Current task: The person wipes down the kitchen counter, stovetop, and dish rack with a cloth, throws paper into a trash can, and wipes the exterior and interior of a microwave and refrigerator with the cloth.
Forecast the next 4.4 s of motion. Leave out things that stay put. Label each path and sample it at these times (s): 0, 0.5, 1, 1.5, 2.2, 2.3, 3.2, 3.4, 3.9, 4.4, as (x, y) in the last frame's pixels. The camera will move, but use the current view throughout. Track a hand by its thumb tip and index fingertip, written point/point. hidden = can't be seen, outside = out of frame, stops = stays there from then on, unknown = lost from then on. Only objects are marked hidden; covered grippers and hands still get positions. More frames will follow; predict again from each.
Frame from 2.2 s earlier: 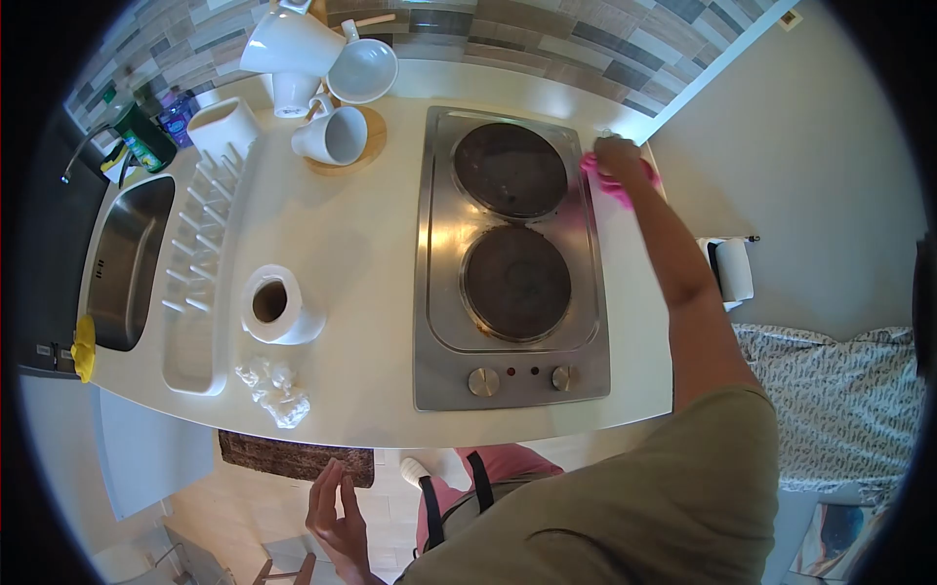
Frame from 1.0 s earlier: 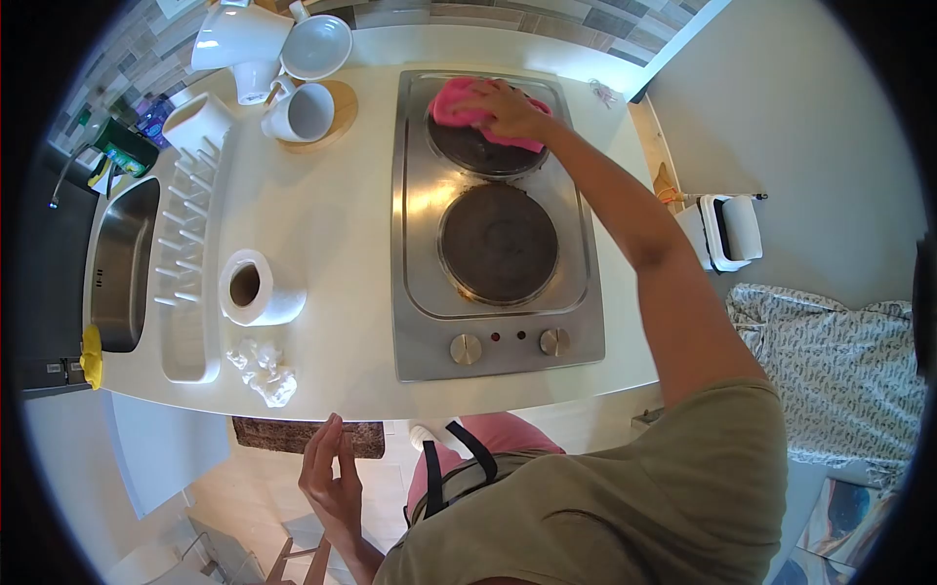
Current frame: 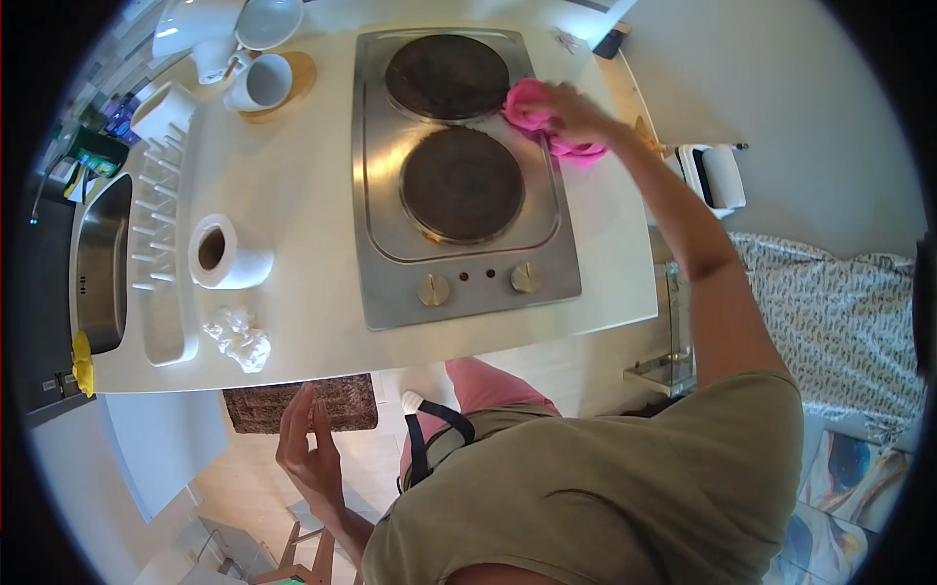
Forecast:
pink cloth: (548, 120) (613, 279) (488, 350) (363, 252) (442, 362) (454, 365) (454, 351) (545, 301) (561, 233) (552, 166)
left hand: (315, 403)/(309, 385) (332, 427)/(326, 407) (331, 519)/(324, 507) (316, 554)/(308, 547) (337, 555)/(331, 547) (336, 556)/(330, 549) (328, 543)/(322, 534) (320, 533)/(314, 523) (310, 500)/(303, 488) (229, 375)/(207, 355)
right hand: (552, 122)/(519, 108) (623, 264)/(599, 251) (483, 363)/(467, 351) (339, 256)/(347, 221) (436, 366)/(420, 357) (450, 366)/(435, 358) (451, 335)/(436, 331) (542, 297)/(546, 273) (559, 230)/(545, 208) (538, 168)/(532, 146)

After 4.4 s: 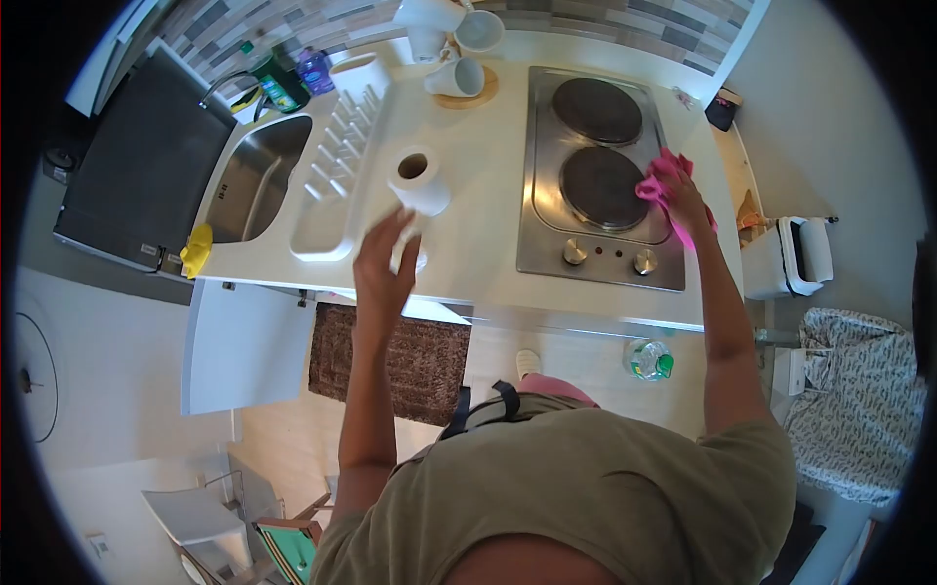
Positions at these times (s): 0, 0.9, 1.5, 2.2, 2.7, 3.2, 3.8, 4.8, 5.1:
pink cloth: (671, 187) (528, 110) (547, 346) (696, 141) (734, 244) (754, 209) (695, 129) (732, 237) (734, 332)
white paper roll: (419, 180) (274, 243) (534, 171) (672, 176) (727, 250) (719, 269) stops
small clear and pink trinket: (682, 98) (682, 98) (682, 98) (682, 98) (682, 98) (682, 98) (700, 88) (680, 94) (674, 95)
left hand: (416, 233)/(409, 209) (272, 253)/(257, 250) (526, 191)/(510, 164) (693, 191)/(688, 171) (741, 264)/(737, 241) (747, 152)/(746, 140) (702, 86)/(699, 83) (688, 102)/(698, 98) (620, 106)/(630, 88)
right hand: (660, 188)/(657, 169) (514, 99)/(514, 92) (561, 344)/(554, 315) (679, 128)/(683, 122) (741, 228)/(737, 233) (746, 210)/(753, 186) (681, 125)/(677, 113) (736, 216)/(738, 218) (741, 307)/(747, 301)

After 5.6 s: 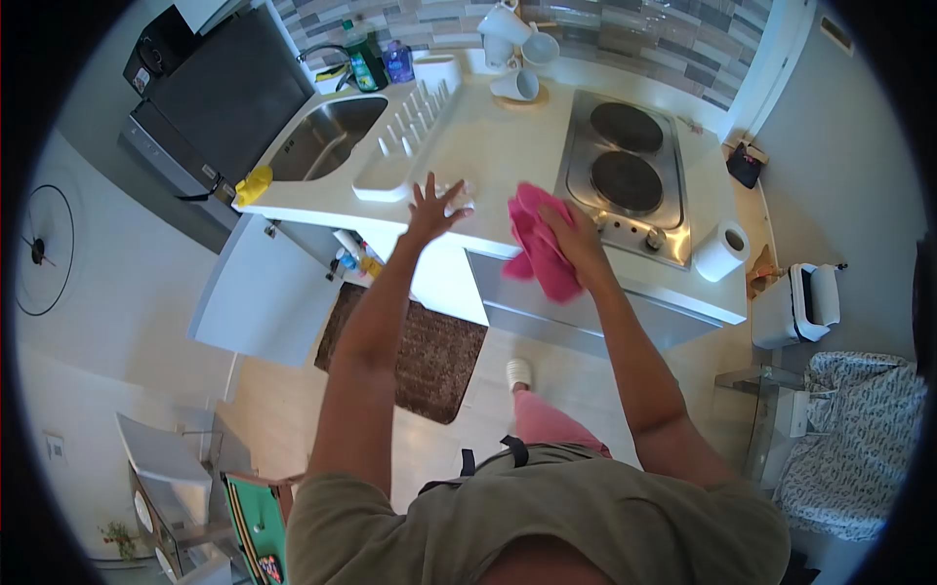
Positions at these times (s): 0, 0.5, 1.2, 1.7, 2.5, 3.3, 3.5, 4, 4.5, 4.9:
pink cloth: (543, 241) (491, 136) (442, 156) (478, 152) (382, 146) (414, 176) (388, 196) (352, 109) (324, 91) (294, 60)
crumpled white tissue: (463, 200) (408, 198) (335, 193) (271, 247) (238, 225) (342, 185) (341, 188) (294, 171) hidden hidden
white dish rack: (410, 127) (410, 127) (397, 141) (357, 167) (316, 138) (385, 114) (381, 117) (344, 85) (300, 64) (277, 66)
left hand: (472, 212)/(463, 179) (410, 198)/(409, 190) (342, 192)/(333, 194) (277, 234)/(292, 227) (247, 211)/(261, 205) (345, 170)/(347, 165) (343, 172)/(346, 167) (300, 155)/(308, 145) (280, 91)/(279, 80) (268, 88)/(268, 92)
right hand: (542, 205)/(541, 207) (472, 127)/(486, 111) (426, 154)/(433, 133) (464, 142)/(488, 129) (364, 156)/(359, 140) (399, 175)/(404, 155) (379, 195)/(382, 178) (339, 90)/(352, 89) (310, 85)/(316, 66) (290, 61)/(297, 40)

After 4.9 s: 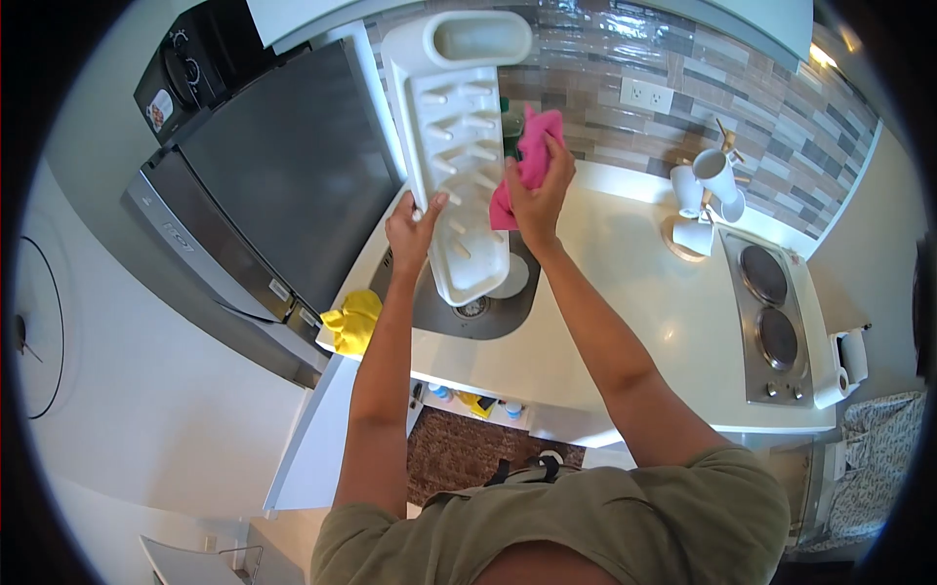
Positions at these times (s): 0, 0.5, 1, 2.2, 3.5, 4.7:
pink cloth: (527, 165) (494, 179) (504, 306) (586, 392) (435, 357) (280, 197)
white dish rack: (457, 154) (449, 150) (487, 190) (589, 267) (607, 263) (607, 263)
left hand: (443, 192)/(430, 195) (434, 179)/(422, 191) (460, 179)/(459, 185) (575, 244)/(569, 252) (390, 315)/(374, 289) (351, 333)/(340, 312)
right hand: (512, 161)/(543, 133) (468, 217)/(468, 198) (491, 341)/(481, 311) (578, 393)/(575, 362) (430, 377)/(421, 352) (279, 188)/(284, 183)

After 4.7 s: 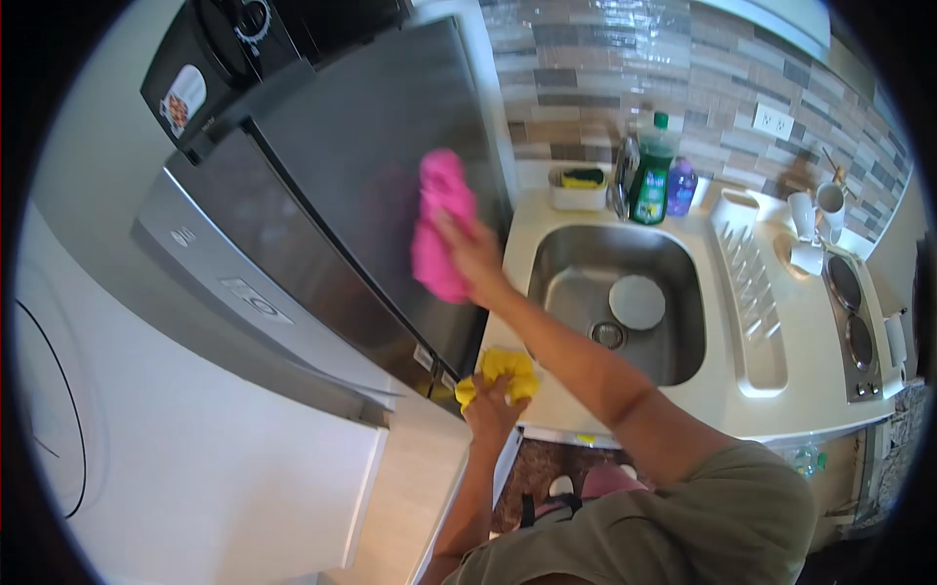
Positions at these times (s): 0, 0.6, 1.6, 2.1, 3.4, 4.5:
pink cloth: (444, 225) (438, 64) (724, 398) (734, 400) stops
crumpled white tissue: hidden hidden outside outside (187, 229) (735, 410)
left hand: (524, 398)/(505, 373) (493, 392)/(469, 379) outside unknown
right hand: (437, 212)/(434, 203) (426, 43)/(431, 55) (727, 393)/(739, 365) unknown

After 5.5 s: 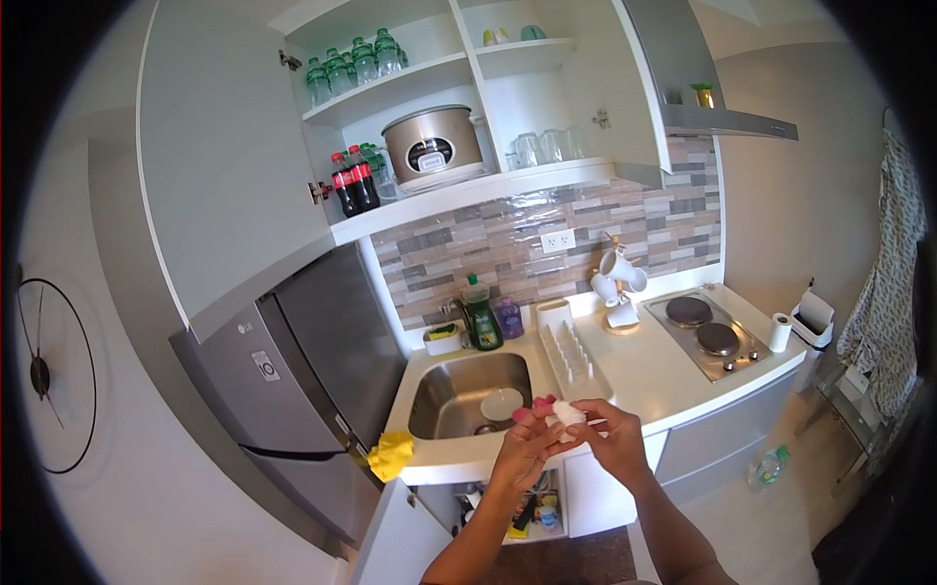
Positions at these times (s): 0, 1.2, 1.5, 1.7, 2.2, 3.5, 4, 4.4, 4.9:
crumpled white tissue: (565, 418) (639, 461) (598, 461) (623, 457) (781, 438) (844, 340) (836, 328) (826, 306) hidden
left hand: (555, 422)/(555, 404) (636, 458)/(632, 445) (601, 461)/(586, 446) (632, 455)/(605, 440) (772, 425)/(759, 416) (821, 334)/(821, 335) (830, 320)/(828, 323) (831, 324)/(828, 325) (838, 351)/(835, 353)
right hand: (571, 427)/(573, 404) (639, 477)/(648, 438) (604, 471)/(602, 449) (630, 461)/(625, 446) (786, 433)/(783, 428) (847, 338)/(844, 340) (838, 325)/(836, 328) (824, 312)/(825, 312) (805, 414)/(806, 418)

